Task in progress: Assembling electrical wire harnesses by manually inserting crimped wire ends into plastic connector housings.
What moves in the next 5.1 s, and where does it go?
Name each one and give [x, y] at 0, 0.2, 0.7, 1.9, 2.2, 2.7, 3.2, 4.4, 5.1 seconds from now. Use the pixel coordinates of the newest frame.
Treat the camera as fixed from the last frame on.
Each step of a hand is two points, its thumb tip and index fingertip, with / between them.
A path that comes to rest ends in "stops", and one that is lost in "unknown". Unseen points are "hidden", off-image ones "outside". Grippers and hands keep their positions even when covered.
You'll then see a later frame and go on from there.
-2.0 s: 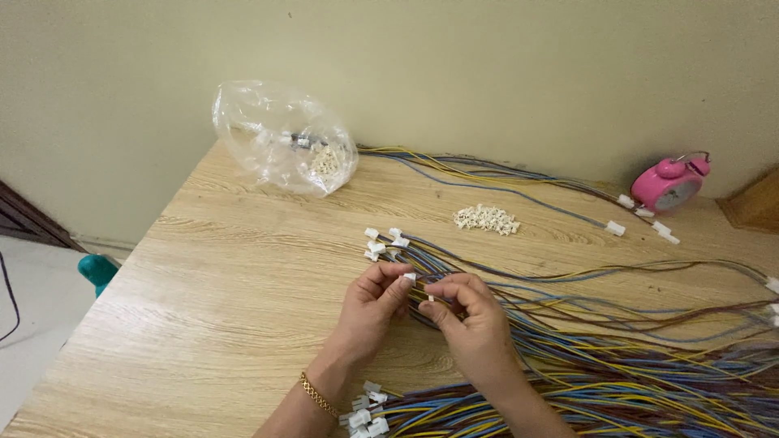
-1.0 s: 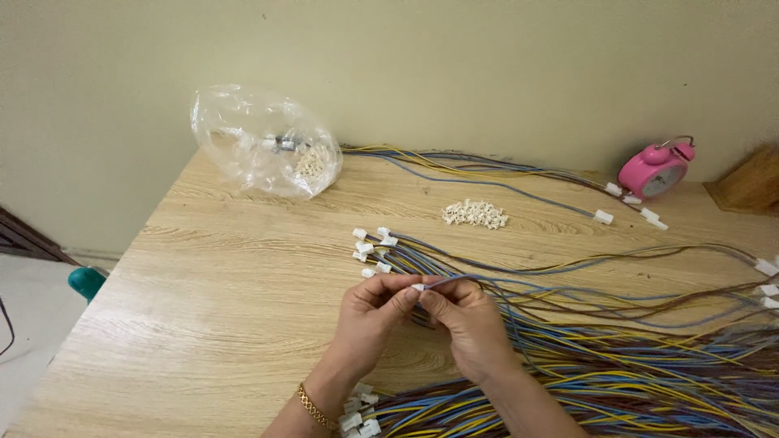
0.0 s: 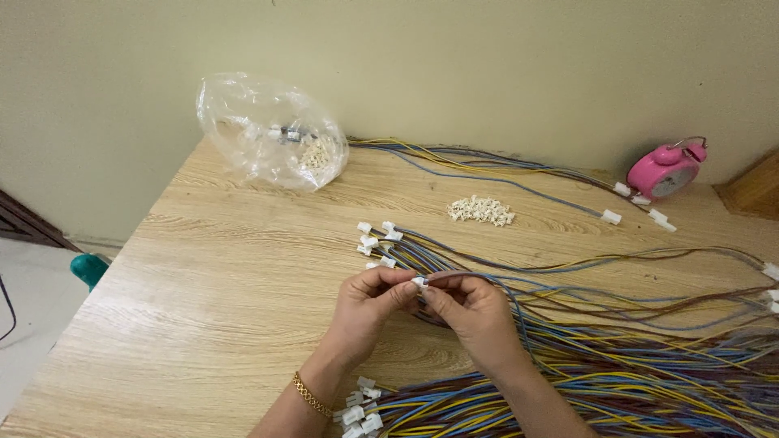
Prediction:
three-wire harness with white connector: [420, 281] [420, 283] [422, 288] [405, 275] [408, 277] [402, 270] [403, 269] [416, 275] [416, 276]
small cream plastic clip: hidden hidden hidden hidden hidden [499, 218] [414, 286] hidden hidden
left hand: [411, 287]/[415, 280] [411, 288]/[416, 279] [414, 292]/[416, 288] [401, 278]/[404, 265] [404, 280]/[409, 270] [397, 273]/[403, 265] [394, 272]/[402, 262] [408, 278]/[412, 269] [409, 282]/[413, 273]
right hand: [431, 293]/[426, 285] [432, 292]/[427, 286] [434, 294]/[428, 288] [509, 236]/[517, 232] [502, 230]/[513, 231] [505, 221]/[497, 213] [418, 292]/[404, 280] [428, 281]/[419, 274] [428, 283]/[421, 282]

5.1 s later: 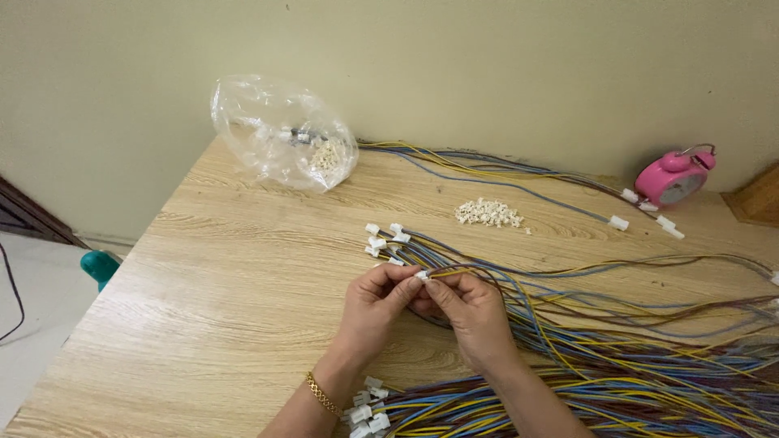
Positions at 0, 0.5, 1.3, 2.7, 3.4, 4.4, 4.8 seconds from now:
three-wire harness with white connector: [422, 276] [408, 268] [376, 350] hidden hidden hidden hidden
small cream plastic clip: [527, 230] [527, 230] [527, 230] [527, 230] [527, 230] [519, 229] [430, 297]
left hand: [415, 282]/[419, 273] [397, 272]/[401, 265] [408, 274]/[422, 280] [407, 277]/[412, 271] [410, 281]/[417, 275] [403, 273]/[410, 266] [401, 274]/[406, 263]
right hand: [435, 283]/[427, 283] [434, 290]/[425, 286] [429, 347]/[430, 346] [440, 290]/[443, 280] [437, 282]/[441, 277] [518, 229]/[526, 235] [440, 297]/[424, 291]

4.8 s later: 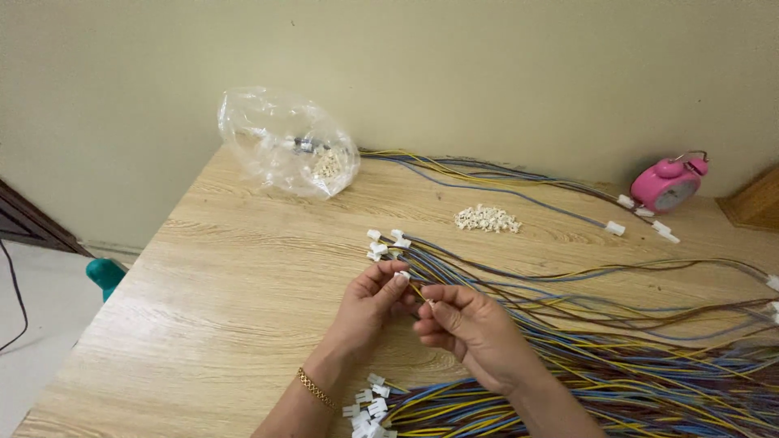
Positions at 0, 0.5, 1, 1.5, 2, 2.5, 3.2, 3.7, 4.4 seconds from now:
three-wire harness with white connector: [403, 276] [406, 278] [418, 289] [423, 290] [421, 287] [412, 283] [409, 282] stops
left hand: [402, 279]/[407, 269] [402, 283]/[406, 272] [415, 293]/[417, 285] [415, 293]/[418, 285] [415, 290]/[419, 287] [407, 283]/[410, 278] [404, 285]/[407, 278] stops
right hand: [441, 303]/[424, 296] [426, 310]/[421, 300] [433, 295]/[428, 286] [429, 297]/[423, 285] [429, 294]/[421, 295] [508, 256]/[502, 261] [509, 235]/[522, 242] [512, 234]/[503, 231] [422, 306]/[415, 301]

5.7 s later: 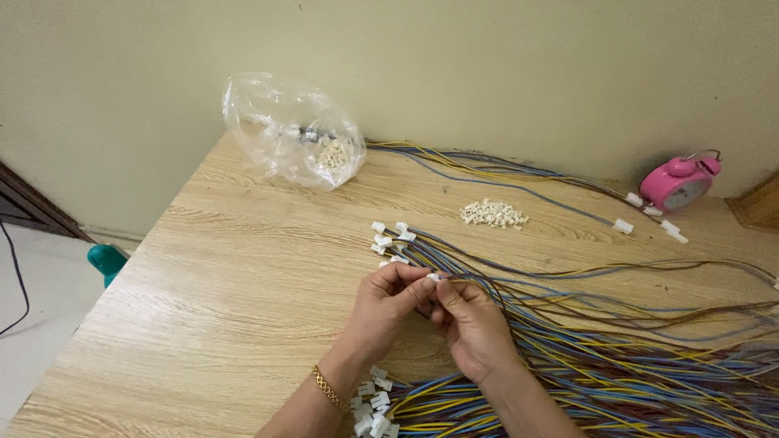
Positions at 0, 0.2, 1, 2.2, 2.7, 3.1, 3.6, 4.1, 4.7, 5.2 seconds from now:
small cream plastic clip: hidden hidden hidden hidden hidden hidden hidden [509, 224] [417, 300] [427, 289]
left hand: [428, 280]/[431, 277] [427, 280]/[430, 275] [424, 280]/[427, 274] [395, 262]/[414, 273] [409, 280]/[412, 259] [401, 271]/[412, 261] [402, 270]/[411, 263] [403, 270]/[413, 261] [394, 261]/[406, 254] [402, 271]/[409, 263]
right hand: [445, 284]/[437, 289] [440, 282]/[435, 288] [441, 282]/[432, 289] [449, 305]/[444, 311] [451, 292]/[457, 281] [443, 287]/[439, 285] [464, 257]/[459, 257] [506, 226]/[520, 229] [429, 304]/[424, 299] [426, 294]/[420, 281]

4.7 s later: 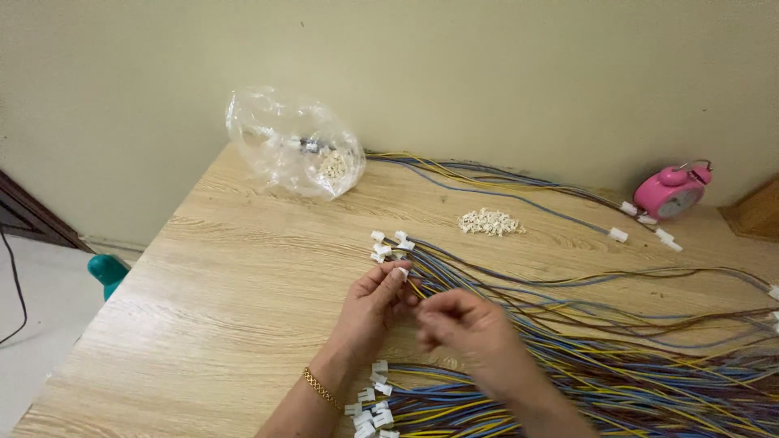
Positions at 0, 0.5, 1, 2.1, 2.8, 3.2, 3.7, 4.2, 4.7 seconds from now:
three-wire harness with white connector: [402, 274] [408, 278] [421, 291] [430, 294] stops
left hand: [397, 272]/[409, 265] [405, 282]/[412, 274] [418, 295]/[423, 286] [422, 297]/[430, 291] stops
right hand: [432, 316]/[427, 311] [429, 305]/[423, 292] [439, 296]/[435, 294] [443, 297]/[435, 298] [442, 304]/[434, 302] stops

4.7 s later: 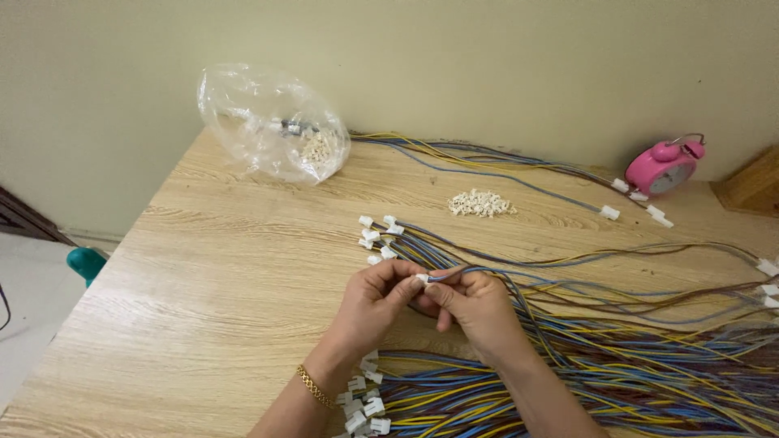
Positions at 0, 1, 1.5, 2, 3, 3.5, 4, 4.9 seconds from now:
three-wire harness with white connector: [422, 279] [422, 274] [426, 275] [423, 277] [414, 280] [418, 294] [422, 300] [422, 280]
left hand: [418, 280]/[425, 278] [416, 281]/[418, 268] [420, 282]/[424, 264] [418, 286]/[421, 269] [411, 283]/[420, 282] [416, 296]/[423, 299] [420, 304]/[426, 302] [420, 292]/[424, 278]
right hand: [432, 287]/[427, 282] [435, 282]/[426, 278] [436, 283]/[430, 278] [432, 283]/[434, 278] [436, 283]/[428, 284] [428, 298]/[427, 300] [431, 300]/[434, 304] [432, 287]/[427, 282]

